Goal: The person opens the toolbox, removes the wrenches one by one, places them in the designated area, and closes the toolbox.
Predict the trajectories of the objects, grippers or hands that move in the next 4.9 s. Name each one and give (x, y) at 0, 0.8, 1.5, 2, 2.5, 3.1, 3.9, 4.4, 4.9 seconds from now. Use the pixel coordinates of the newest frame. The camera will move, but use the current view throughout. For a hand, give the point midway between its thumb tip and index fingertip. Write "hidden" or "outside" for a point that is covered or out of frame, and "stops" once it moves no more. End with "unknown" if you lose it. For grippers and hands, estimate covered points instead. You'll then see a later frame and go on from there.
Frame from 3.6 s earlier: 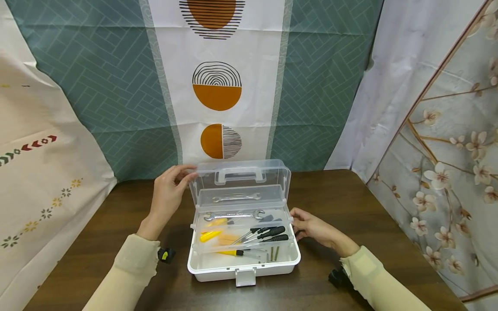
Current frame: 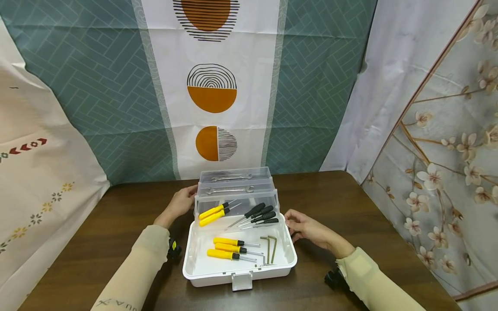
left hand: (196, 190) (192, 201) (192, 202) (190, 197) (191, 177) (205, 168) (215, 169) (226, 174) (227, 171)

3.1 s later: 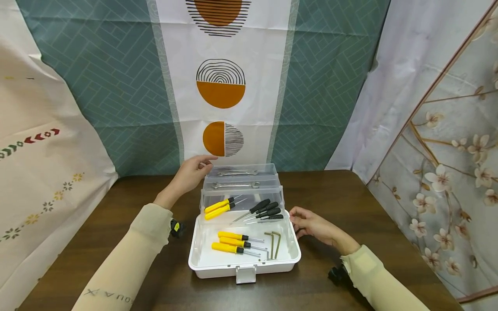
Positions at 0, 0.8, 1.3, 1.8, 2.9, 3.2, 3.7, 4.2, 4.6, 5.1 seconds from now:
small silver wrench: (238, 173) (238, 173) (238, 173) (238, 173) (238, 173) (240, 173) (240, 172) (240, 170) (239, 164) (231, 156)
left hand: (211, 162) (222, 164) (232, 169) (233, 166) (236, 169) (237, 170) (240, 172) (239, 171) (235, 163) (227, 158)

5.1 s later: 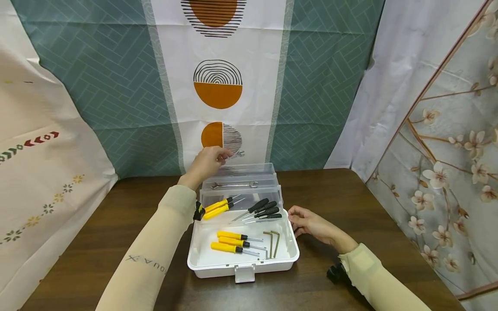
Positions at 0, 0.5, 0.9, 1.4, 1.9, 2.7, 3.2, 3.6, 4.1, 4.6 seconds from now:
small silver wrench: (229, 156) (228, 156) (223, 150) (218, 150) (207, 152) (187, 161) (181, 166) (179, 170) (174, 179) (171, 187)
left hand: (225, 158) (226, 158) (222, 155) (215, 152) (204, 153) (183, 162) (177, 168) (175, 172) (169, 181) (166, 189)

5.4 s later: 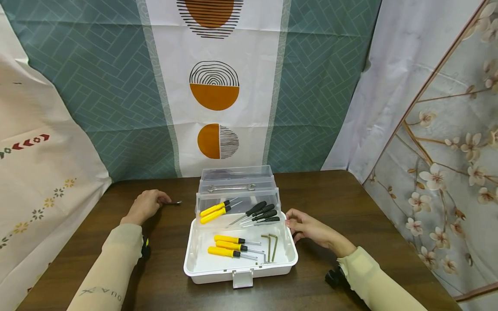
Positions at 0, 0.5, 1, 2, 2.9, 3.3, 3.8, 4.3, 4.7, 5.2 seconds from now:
left hand: (160, 204) (162, 205) (173, 195) (200, 178) (221, 180) (224, 182) (229, 187) stops

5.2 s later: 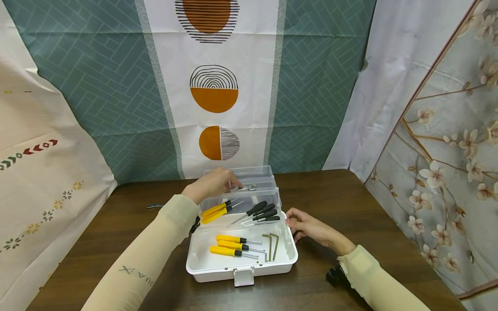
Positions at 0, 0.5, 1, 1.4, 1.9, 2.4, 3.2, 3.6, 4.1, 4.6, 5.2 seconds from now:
large silver wrench: (234, 188) (233, 187) (233, 183) (233, 183) (232, 183) (234, 181) (227, 178) (215, 177) (195, 176) (179, 179) (168, 192)
left hand: (232, 189) (233, 190) (232, 188) (234, 186) (233, 185) (232, 183) (228, 181) (215, 178) (194, 176) (180, 181) (167, 194)

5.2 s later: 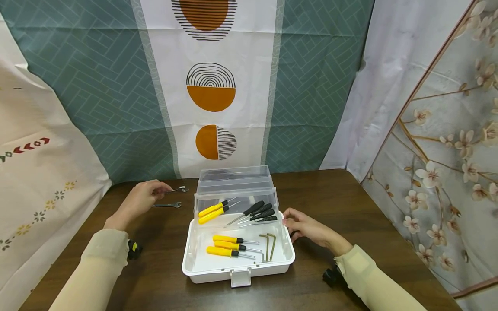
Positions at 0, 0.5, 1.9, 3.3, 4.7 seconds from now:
large silver wrench: (163, 192) (158, 206) (153, 217) stops
left hand: (162, 194) (158, 209) (151, 219) (177, 205) (193, 189)
right hand: (279, 223) (280, 223) (280, 223) (281, 223) (272, 182)

